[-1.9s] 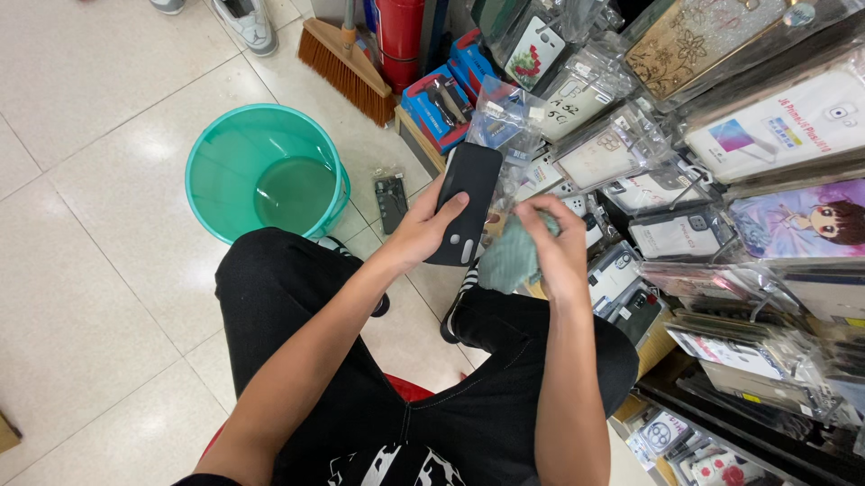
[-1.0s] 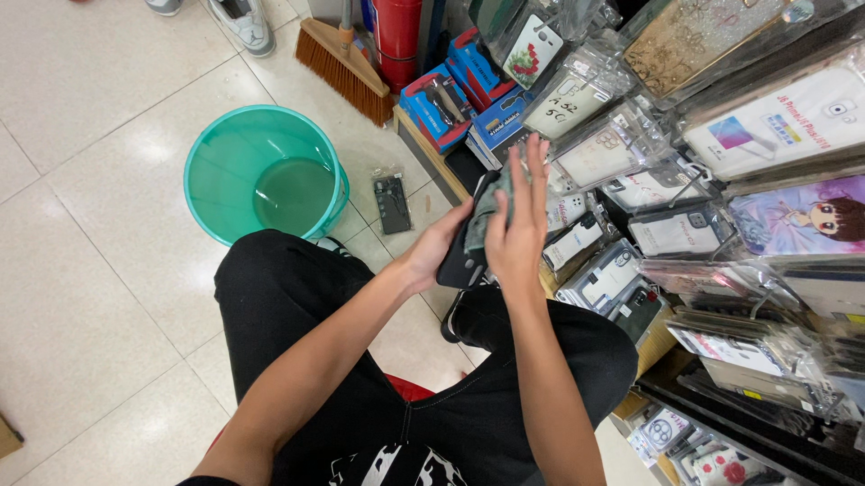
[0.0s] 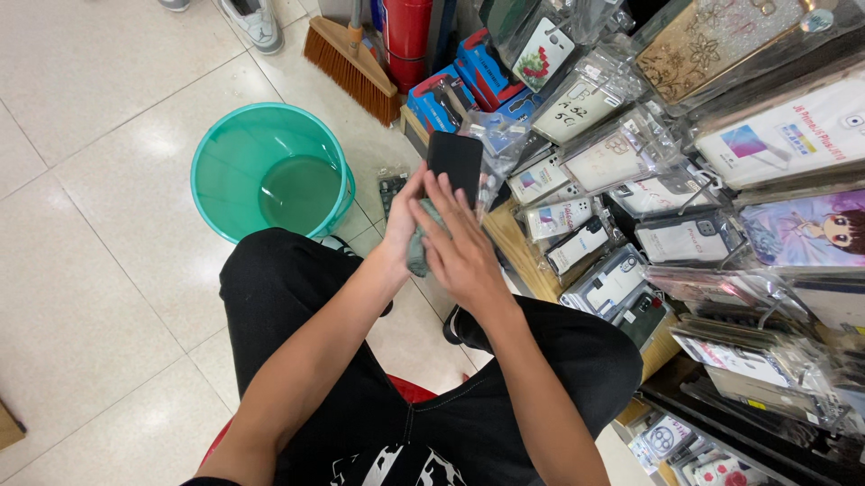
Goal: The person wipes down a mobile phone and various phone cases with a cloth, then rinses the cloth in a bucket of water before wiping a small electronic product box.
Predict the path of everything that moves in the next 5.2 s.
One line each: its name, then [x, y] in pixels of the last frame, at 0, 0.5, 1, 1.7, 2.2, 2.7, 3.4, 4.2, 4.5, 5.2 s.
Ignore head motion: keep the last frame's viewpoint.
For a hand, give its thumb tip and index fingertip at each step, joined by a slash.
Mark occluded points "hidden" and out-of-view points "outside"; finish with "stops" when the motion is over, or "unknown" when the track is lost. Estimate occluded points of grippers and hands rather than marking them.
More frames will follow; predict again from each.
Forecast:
black phone case: [451, 182] [480, 210] [484, 210] [558, 168] [513, 194] [492, 196] [527, 152] [491, 164] [503, 159] [508, 167]
clear plastic packaging sleeve: [489, 151] [507, 136] [505, 142] [442, 137] [452, 136] [453, 134] [391, 118] [513, 144] [529, 141] [516, 144]
grey-green cloth: [424, 238] [528, 214] [507, 246] [553, 226] [524, 239] [522, 239] [525, 247] [499, 259] stops
left hand: [430, 152]/[449, 175] [457, 171]/[481, 160] [463, 183]/[478, 179] [427, 170]/[393, 104] [429, 157]/[432, 134] [425, 152]/[428, 143] [410, 154]/[444, 140] [488, 221]/[490, 177] [494, 228]/[489, 215] [500, 223]/[487, 226]
right hand: [424, 234]/[408, 201] [550, 196]/[540, 163] [523, 194]/[519, 207] [597, 193]/[607, 191] [541, 196]/[579, 166] [513, 224]/[509, 184] [547, 191]/[542, 190] [512, 199]/[503, 200] [514, 198]/[509, 198] [518, 196]/[517, 198]

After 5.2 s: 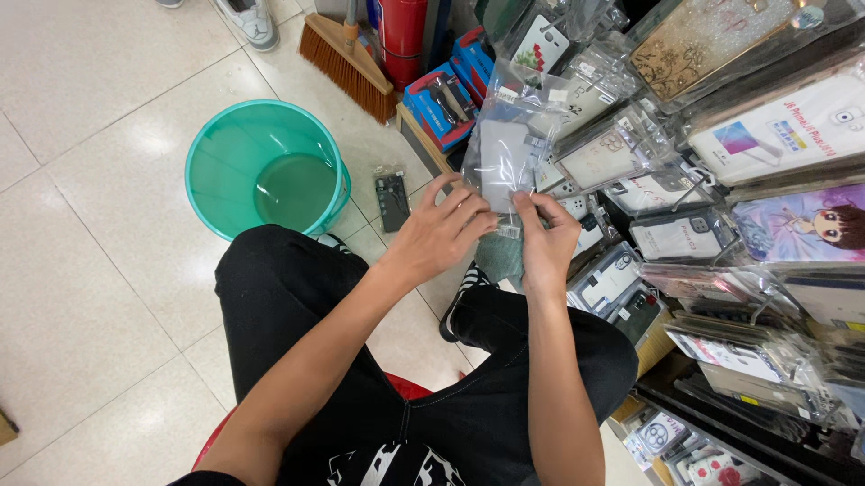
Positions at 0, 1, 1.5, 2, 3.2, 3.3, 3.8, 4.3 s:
black phone case: [506, 165] [534, 148] [469, 208] [486, 210] [491, 190] [492, 187] [491, 182] [481, 189]
clear plastic packaging sleeve: [514, 142] [530, 144] [421, 75] [421, 66] [399, 66] [399, 67] [400, 72] [396, 82]
grey-green cloth: [501, 254] [514, 238] [510, 286] [517, 279] [524, 268] [524, 268] [527, 261] [511, 268]
left hand: [497, 220]/[484, 222] [487, 212]/[492, 194] [424, 152]/[423, 137] [418, 152]/[419, 125] [427, 166]/[440, 136] [427, 167]/[437, 133] [425, 165]/[432, 150] [429, 155]/[434, 155]
right hand: [515, 193]/[514, 196] [554, 181]/[543, 180] [518, 229]/[509, 204] [538, 225]/[529, 199] [546, 213]/[535, 187] [549, 212]/[540, 186] [543, 207]/[526, 190] [535, 209]/[520, 188]

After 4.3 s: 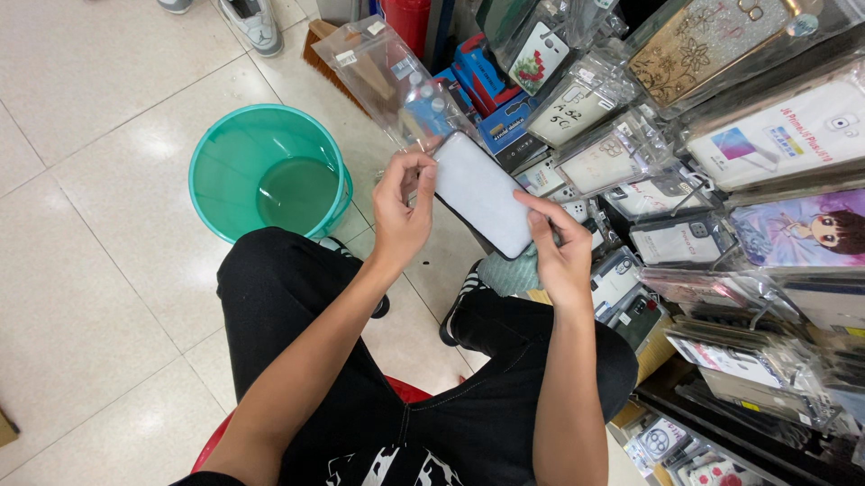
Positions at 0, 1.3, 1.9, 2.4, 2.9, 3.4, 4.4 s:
black phone case: [482, 193] [478, 185] [488, 183] [483, 173] [469, 160] [477, 219] [459, 236]
clear plastic packaging sleeve: [399, 88] [409, 105] [416, 111] [410, 108] [447, 130] [476, 222] [458, 241]
grey-green cloth: [512, 271] [507, 265] [521, 254] [510, 256] [497, 258] [526, 255] [496, 263]
left hand: [431, 159]/[436, 159] [445, 189]/[425, 147] [456, 203]/[439, 131] [450, 198]/[435, 136] [465, 219]/[463, 153] [461, 223]/[467, 154] [456, 198]/[471, 188]
right hand: [536, 213]/[521, 192] [528, 208]/[533, 175] [539, 206]/[537, 179] [536, 204]/[536, 194] [505, 206]/[508, 198] [503, 214]/[513, 203] [486, 218]/[493, 218]

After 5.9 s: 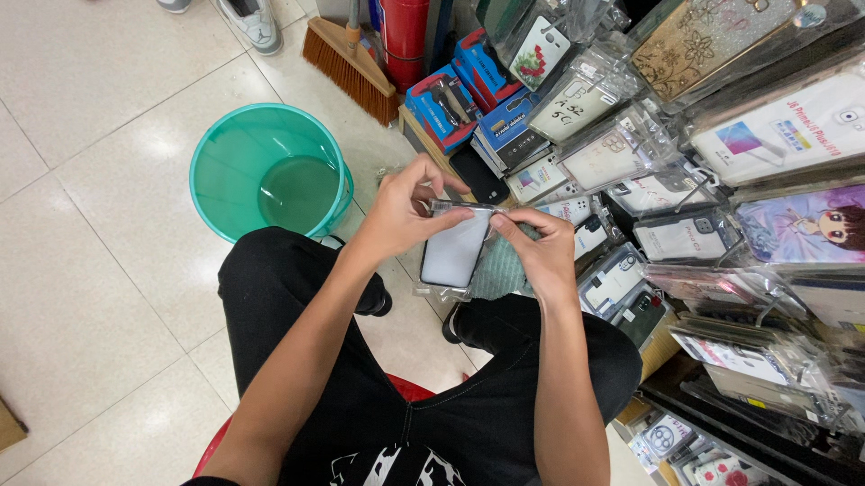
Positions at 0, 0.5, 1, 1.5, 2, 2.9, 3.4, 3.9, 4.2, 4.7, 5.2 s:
black phone case: [454, 248] [460, 254] [470, 224] [461, 259] [469, 254] [459, 192] [427, 179] [437, 185] [445, 198] [478, 223] [447, 189]
clear plastic packaging sleeve: [454, 252] [460, 263] [466, 234] [455, 266] [464, 263] [453, 205] [427, 190] [435, 196] [448, 210] [475, 233] [444, 205]
grey-green cloth: [501, 265] [506, 274] [497, 260] [518, 213] [495, 190] [431, 228] [401, 257] [423, 228] [485, 213] [558, 188] [456, 205]
left hand: [471, 216]/[439, 198] [454, 198]/[474, 170] [490, 210]/[482, 164] [474, 193]/[495, 166] [467, 190]/[495, 183] [434, 169]/[457, 152] [395, 143]/[402, 114] [413, 162]/[443, 153] [444, 181]/[432, 123] [479, 206]/[479, 175] [416, 132]/[459, 143]
right hand: [491, 218]/[492, 219] [501, 210]/[495, 210] [518, 202]/[505, 204] [530, 209]/[569, 158] [489, 194]/[492, 152] [423, 243]/[404, 208] [396, 269]/[369, 250] [423, 242]/[396, 218] [508, 195]/[510, 163] [557, 190]/[603, 153] [431, 234]/[426, 187]

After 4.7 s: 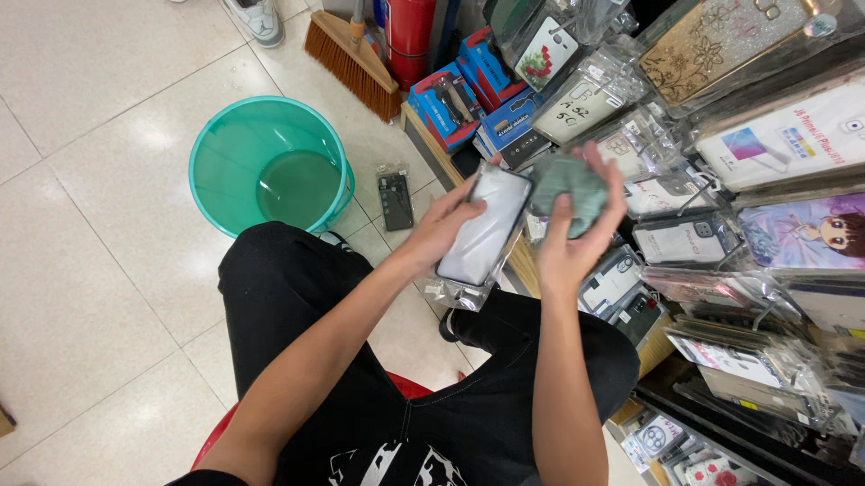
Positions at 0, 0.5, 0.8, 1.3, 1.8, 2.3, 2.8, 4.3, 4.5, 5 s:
black phone case: [485, 224] [456, 189] [421, 173] [469, 213] [389, 156] [411, 165] [389, 152] [506, 217] [506, 236] [506, 262]
clear plastic packaging sleeve: [481, 234] [452, 205] [423, 185] [469, 227] [397, 170] [416, 178] [397, 163] [517, 209] [515, 228] [517, 258]
grey-green cloth: [568, 192] [465, 205] [453, 273] [486, 207] [453, 261] [473, 237] [470, 252] [562, 246] [632, 242] [587, 235]
left hand: [487, 208]/[487, 176] [427, 131]/[469, 144] [373, 129]/[403, 106] [448, 172]/[476, 176] [338, 111]/[370, 89] [352, 134]/[371, 105] [379, 121]/[349, 105] [514, 222]/[520, 189] [515, 219]/[521, 177] [516, 247]/[520, 222]
right hand: [566, 193]/[615, 158] [438, 234]/[435, 187] [444, 271]/[429, 245] [480, 216]/[476, 173] [429, 256]/[428, 256] [505, 200]/[479, 181] [483, 202]/[477, 214] [623, 207]/[598, 204] [670, 229]/[658, 220] [565, 219]/[578, 210]

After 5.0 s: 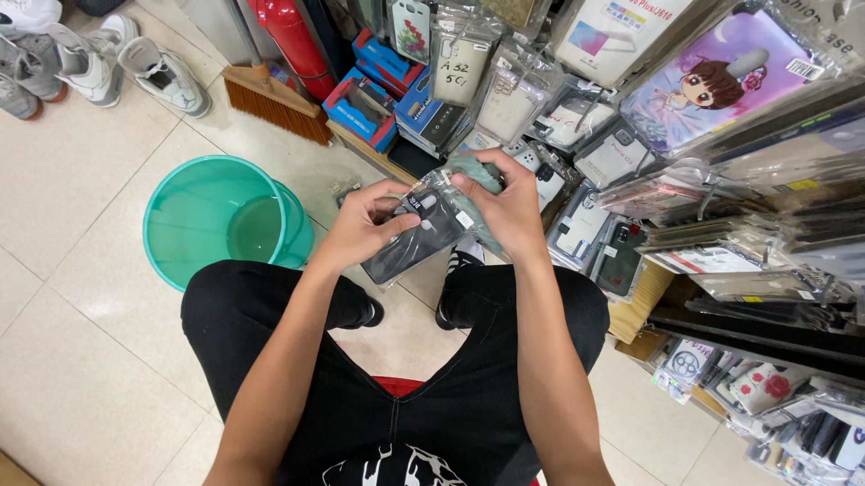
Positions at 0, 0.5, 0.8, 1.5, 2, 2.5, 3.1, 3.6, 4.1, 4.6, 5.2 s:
black phone case: [416, 235] [426, 198] [608, 249] [726, 322] [746, 298] [759, 283] [750, 276] [749, 290] [749, 290] [749, 290] hidden
clear plastic packaging sleeve: [424, 227] [430, 185] [621, 243] [740, 315] [755, 293] [765, 280] [756, 274] [755, 288] [755, 288] [755, 288] hidden
grey-green cloth: [476, 182] [576, 218] [634, 285] [734, 359] [731, 334] [733, 312] [731, 298] [719, 320] [667, 301] [397, 215] [378, 246]
left hand: [422, 217]/[419, 192] [424, 184]/[417, 165] [654, 257]/[653, 243] [762, 304]/[765, 303] [764, 317]/[787, 277] [734, 313]/[769, 282] [708, 307]/[718, 281] [706, 309]/[708, 288] [650, 282]/[642, 275] [385, 215]/[392, 218] [358, 246]/[354, 247]
right hand: [447, 174]/[459, 160] [589, 178]/[578, 203] [652, 262]/[667, 263] [805, 335]/[784, 330] [811, 316]/[784, 314] [814, 300]/[816, 299] [800, 282]/[797, 296] [788, 303]/[781, 314] [651, 314]/[721, 272] [393, 190]/[418, 192] [375, 226]/[377, 217]

